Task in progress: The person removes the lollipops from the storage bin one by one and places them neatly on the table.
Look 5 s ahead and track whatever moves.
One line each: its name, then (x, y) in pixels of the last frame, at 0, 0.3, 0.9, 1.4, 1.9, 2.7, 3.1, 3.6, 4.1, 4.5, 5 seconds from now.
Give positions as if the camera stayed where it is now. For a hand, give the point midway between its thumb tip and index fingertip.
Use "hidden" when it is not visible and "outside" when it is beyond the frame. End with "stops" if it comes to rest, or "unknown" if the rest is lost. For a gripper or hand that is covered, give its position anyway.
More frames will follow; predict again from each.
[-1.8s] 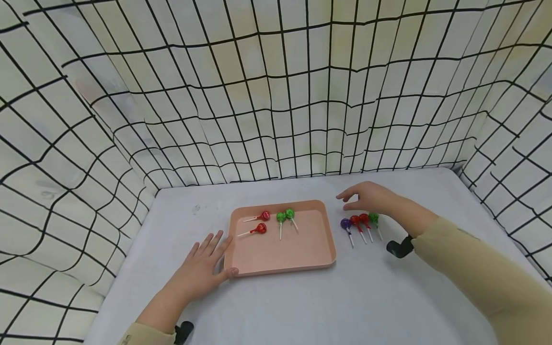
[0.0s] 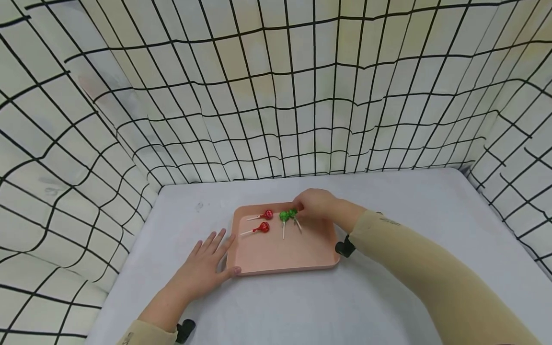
green lollipop: (294, 217) (293, 217) (297, 219) (300, 220) (299, 220) (302, 222) (302, 222) (305, 219) (321, 208) (351, 207) (387, 211)
right hand: (283, 214) (279, 215) (283, 218) (286, 216) (285, 217) (288, 223) (288, 220) (290, 216) (307, 205) (337, 204) (371, 209)

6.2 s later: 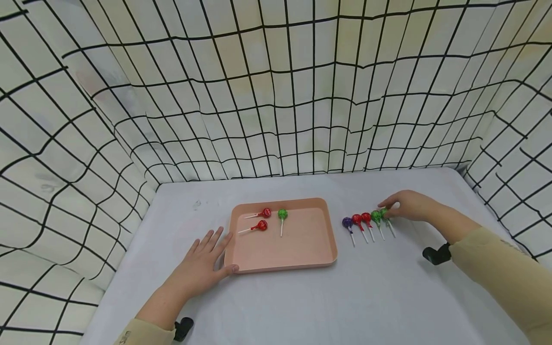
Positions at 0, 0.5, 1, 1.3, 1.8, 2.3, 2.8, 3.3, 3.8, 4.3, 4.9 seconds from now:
right hand: (368, 213) (368, 209) (354, 204) (340, 201) (313, 201) (287, 207) (275, 212) (273, 217) (272, 218) (268, 218) (270, 223)

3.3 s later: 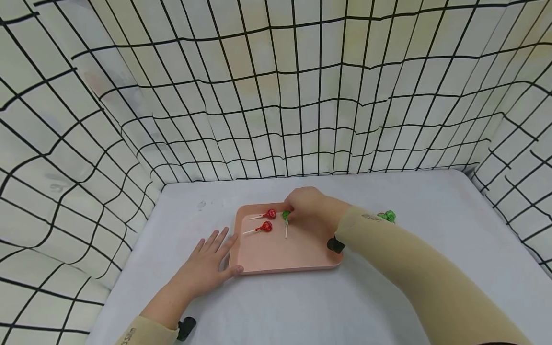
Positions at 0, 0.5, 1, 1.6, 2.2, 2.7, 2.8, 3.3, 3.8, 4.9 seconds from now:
green lollipop: (286, 218) (287, 220) (288, 223) (289, 223) (289, 222) (297, 215) (300, 213) (322, 206) (350, 206) (407, 213)
right hand: (277, 218) (277, 219) (272, 219) (275, 224) (274, 219) (283, 212) (286, 211) (307, 202) (335, 203) (389, 212)

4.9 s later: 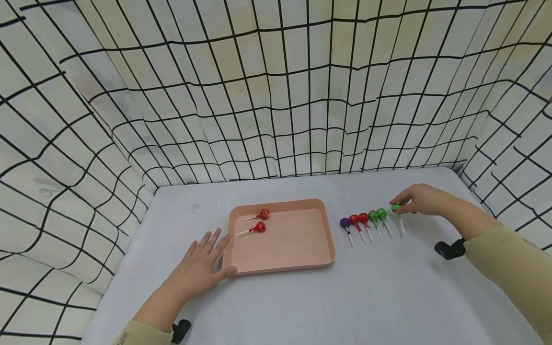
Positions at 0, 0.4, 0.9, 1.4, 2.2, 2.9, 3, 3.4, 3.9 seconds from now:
right hand: (380, 210) (377, 213) (375, 213) (377, 209) (363, 201) (329, 200) (324, 200) (302, 203) (276, 212)

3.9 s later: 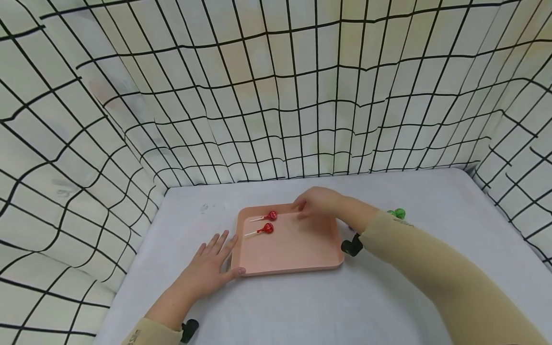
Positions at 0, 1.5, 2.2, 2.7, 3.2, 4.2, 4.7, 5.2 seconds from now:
red lollipop: (265, 229) (264, 229) (270, 232) (274, 229) (274, 230) (277, 233) stops
right hand: (284, 213) (256, 230) (264, 231) (265, 227) (263, 230) stops

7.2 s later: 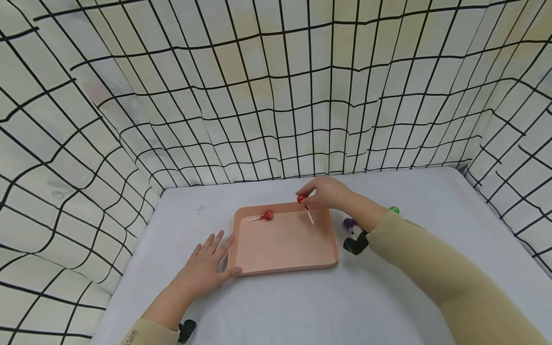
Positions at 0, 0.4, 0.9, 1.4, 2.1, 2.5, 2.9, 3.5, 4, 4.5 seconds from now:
red lollipop: (303, 203) (325, 199) (360, 203) (396, 208) (406, 211) stops
right hand: (288, 199) (311, 195) (345, 199) (380, 204) (391, 207) (390, 209) (388, 208) (389, 205) (387, 201) (376, 198)

